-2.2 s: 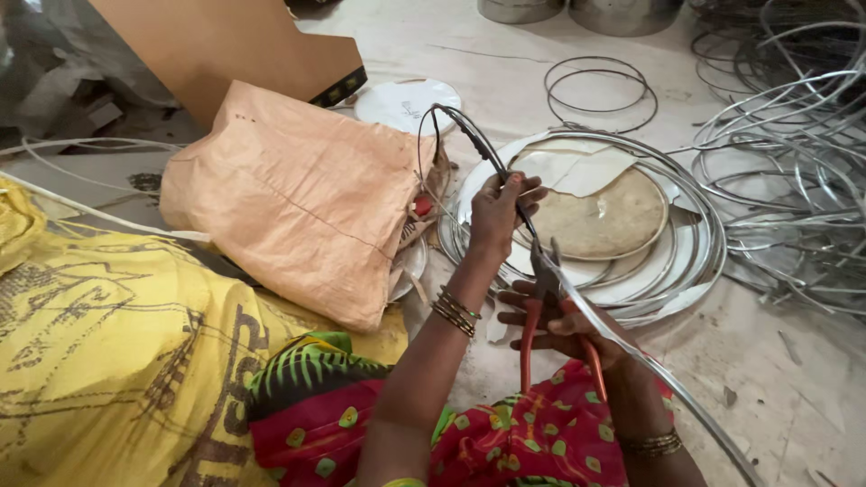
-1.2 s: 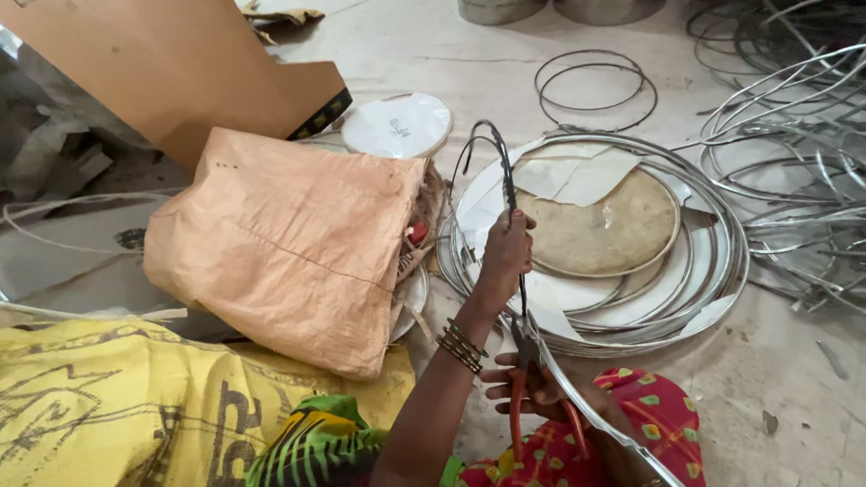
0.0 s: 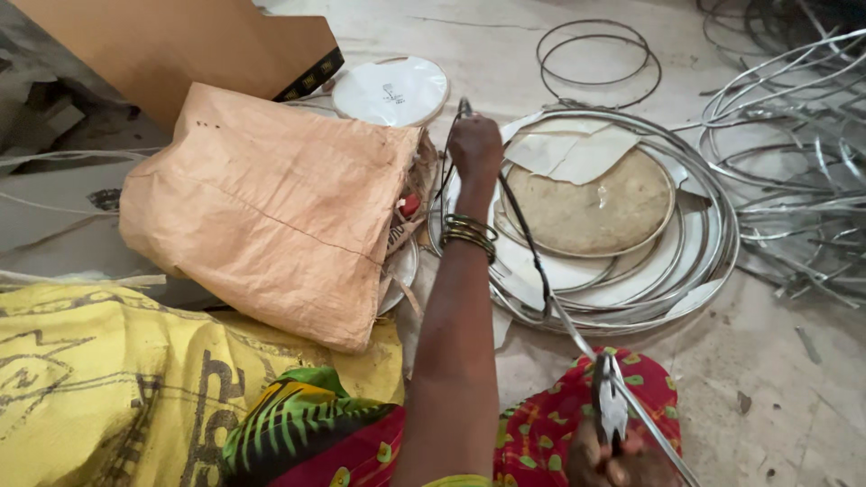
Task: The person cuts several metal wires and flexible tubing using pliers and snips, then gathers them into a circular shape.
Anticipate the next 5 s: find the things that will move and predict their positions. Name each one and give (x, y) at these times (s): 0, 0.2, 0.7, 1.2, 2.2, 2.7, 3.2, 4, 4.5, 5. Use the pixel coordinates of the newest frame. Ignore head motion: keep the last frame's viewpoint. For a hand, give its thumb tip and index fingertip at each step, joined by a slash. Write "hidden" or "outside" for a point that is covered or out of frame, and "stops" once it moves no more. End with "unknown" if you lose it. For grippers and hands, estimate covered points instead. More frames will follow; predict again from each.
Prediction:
red-handled pliers: (609, 413) (604, 424) (598, 430) (604, 437) (560, 381) (589, 380) outside outside outside (600, 469)
black wire hoop with silver metal strip: (539, 271) (531, 274) (558, 291) (558, 294) (545, 295) (584, 280) (507, 259) (471, 283) (456, 303) (515, 259)
left hand: (479, 117)/(481, 135) (452, 108)/(470, 126) (529, 204)/(549, 213) (530, 211)/(545, 221) (510, 221)/(532, 228) (579, 167)/(583, 191) (404, 111)/(430, 122) (393, 169)/(409, 203) (354, 188)/(369, 231) (415, 182)/(446, 190)
right hand: (617, 459)/(587, 437) (619, 479)/(585, 449) (583, 457)/(548, 391) outside/(552, 422) (549, 386)/(516, 364) (580, 372)/(563, 360) outside/(591, 477) outside/(504, 462) outside/(492, 458) outside/(564, 445)

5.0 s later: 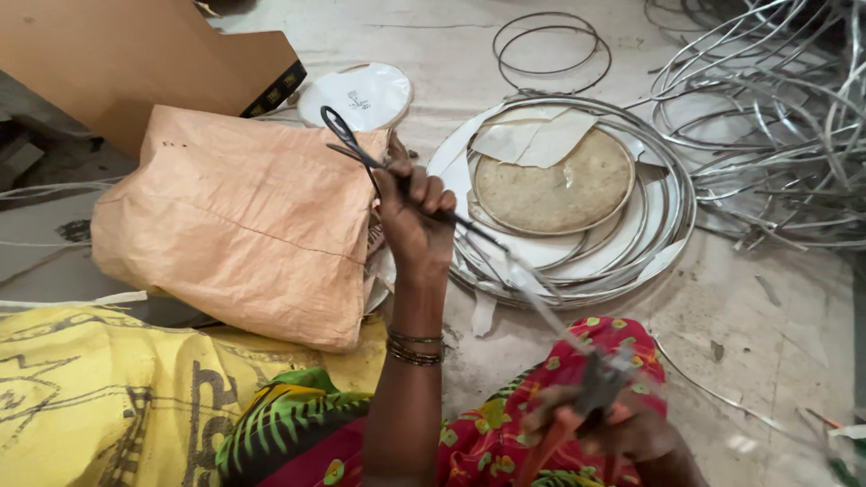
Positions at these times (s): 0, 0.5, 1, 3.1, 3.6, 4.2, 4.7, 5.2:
red-handled pliers: (575, 413) (712, 335) (731, 274) outside stops
black wire hoop with silver metal strip: (476, 230) (525, 180) (535, 170) hidden hidden (410, 197) (397, 237) (330, 227)
left hand: (376, 169)/(406, 173) (489, 180)/(469, 143) (489, 166)/(480, 153) unknown
right hand: (583, 443)/(541, 395) (753, 342)/(680, 296) (767, 238)/(720, 248) outside outside outside (699, 429)/(737, 418) (688, 412)/(722, 401)

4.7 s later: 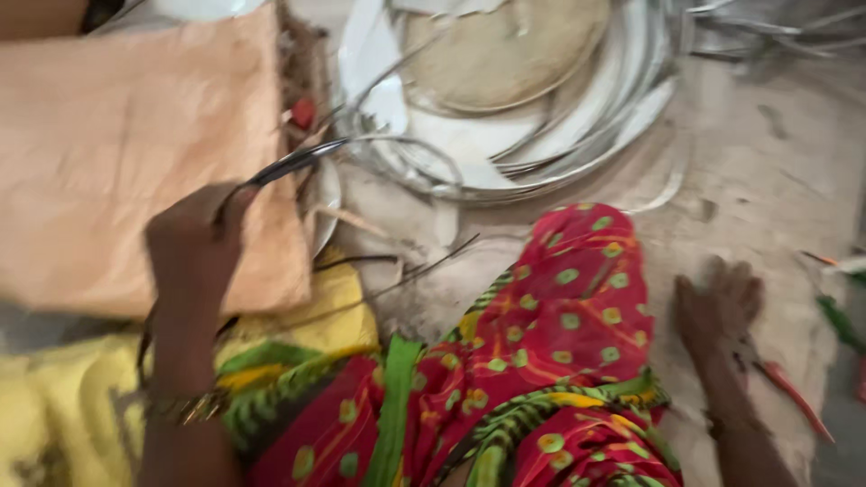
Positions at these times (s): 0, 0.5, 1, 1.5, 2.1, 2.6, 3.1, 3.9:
black wire hoop with silver metal strip: (291, 162) (207, 167) (297, 156) (287, 175) (203, 42) (428, 155) (456, 120) (467, 239)
small red screwdriver: hidden (602, 276) (629, 247) (663, 211) (597, 196) (464, 207) (466, 135) (625, 279)
left hand: (242, 191)/(231, 198) (258, 181)/(250, 190) (249, 193)/(251, 197) (242, 217)/(260, 238) (209, 144)/(235, 143) (509, 270)/(500, 228) (442, 240)/(436, 241) (364, 223)/(370, 216)
right hand: (682, 275)/(721, 256) (670, 266)/(707, 247) (642, 272)/(654, 248) (647, 219)/(644, 223) (591, 211)/(582, 204) (471, 240)/(480, 192) (476, 154)/(478, 148) (653, 271)/(616, 233)

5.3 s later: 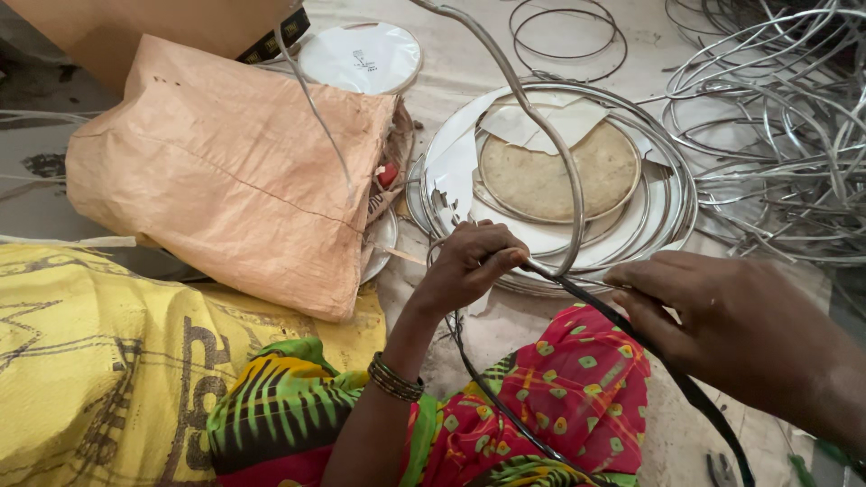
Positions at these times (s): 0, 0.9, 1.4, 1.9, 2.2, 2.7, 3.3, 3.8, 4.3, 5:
black wire hoop with silver metal strip: (582, 292) (570, 246) (575, 265) (577, 275) (560, 279) (560, 266) (558, 242) (574, 242) (577, 239) (575, 288)
small red screwdriver: (606, 284) (585, 251) (586, 265) (587, 263) (573, 271) (576, 260) (580, 243) (563, 261) (553, 266) (581, 257)
left hand: (524, 254)/(521, 263) (530, 234)/(528, 235) (529, 253)/(529, 252) (521, 261)/(523, 260) (514, 264)/(515, 263) (514, 254)/(516, 254) (523, 240)/(521, 237) (526, 242)/(525, 243) (520, 241)/(521, 242) (522, 270)/(526, 270)
right hand: (616, 309)/(617, 289) (593, 265)/(590, 254) (588, 268)/(589, 256) (596, 269)/(592, 271) (584, 269)/(590, 287) (570, 261)/(567, 284) (569, 247)/(577, 244) (562, 268)/(565, 262) (548, 274)/(554, 263) (578, 270)/(589, 271)

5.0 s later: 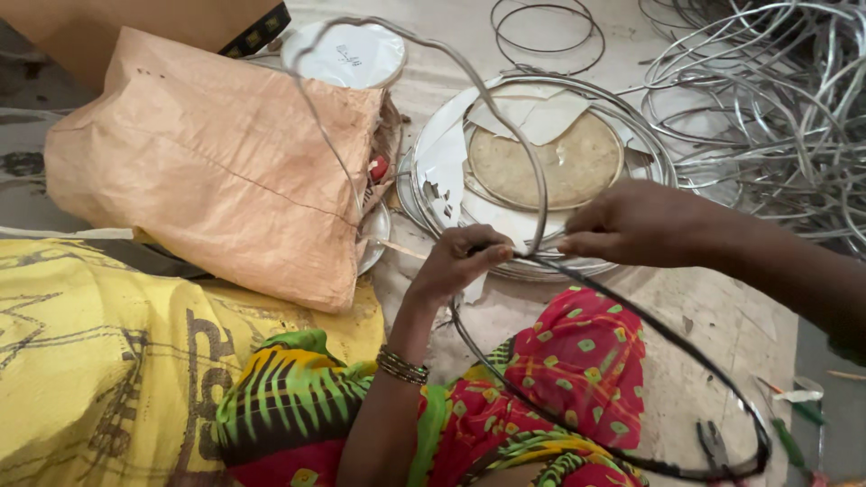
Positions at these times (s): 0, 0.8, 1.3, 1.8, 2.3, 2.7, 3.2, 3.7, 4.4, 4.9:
black wire hoop with silver metal strip: (558, 268) (521, 264) (536, 238) (542, 236) (547, 233) (552, 229) (540, 228) (546, 226) (537, 223) (532, 224)
small red screwdriver: (563, 237) (521, 271) (578, 220) (559, 216) (548, 212) (550, 220) (548, 234) (541, 249) (552, 222) (542, 218)
left hand: (507, 253)/(510, 253) (485, 244)/(487, 248) (490, 232)/(495, 231) (502, 230)/(506, 233) (508, 231)/(508, 230) (514, 229)/(510, 229) (506, 229)/(507, 234) (496, 228)/(506, 234) stops
right hand: (560, 248)/(570, 250) (532, 265)/(529, 287) (584, 227)/(584, 221) (555, 222)/(567, 221) (547, 216)/(558, 215) (557, 215)/(565, 220) (548, 236)/(557, 235) (539, 250)/(542, 242) (553, 232)/(556, 229) (543, 225)/(546, 224)

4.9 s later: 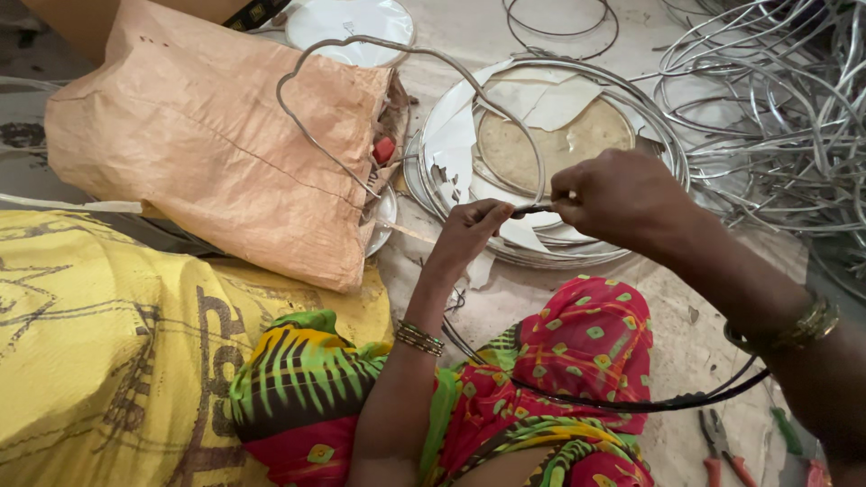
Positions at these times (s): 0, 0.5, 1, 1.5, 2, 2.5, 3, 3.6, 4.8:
black wire hoop with silver metal strip: (544, 208) (542, 217) (539, 215) (526, 211) (533, 215) (525, 214) (527, 197) (546, 212) (536, 223)
small red screwdriver: (558, 200) (549, 204) (545, 203) (536, 212) (529, 220) (524, 228) (512, 238) (587, 201) (539, 206)
left hand: (509, 209)/(514, 220) (500, 213)/(509, 223) (497, 213)/(506, 219) (500, 212)/(510, 218) (497, 217)/(506, 223) (490, 217)/(498, 229) (488, 204)/(497, 207) (498, 207)/(506, 211) (500, 214)/(509, 215)
right hand: (559, 207)/(561, 207) (554, 207)/(560, 204) (548, 207)/(553, 204) (534, 204)/(541, 204) (532, 220)/(538, 221) (526, 231)/(533, 229) (510, 244)/(510, 242) (598, 211)/(610, 205) (561, 198)/(566, 207)

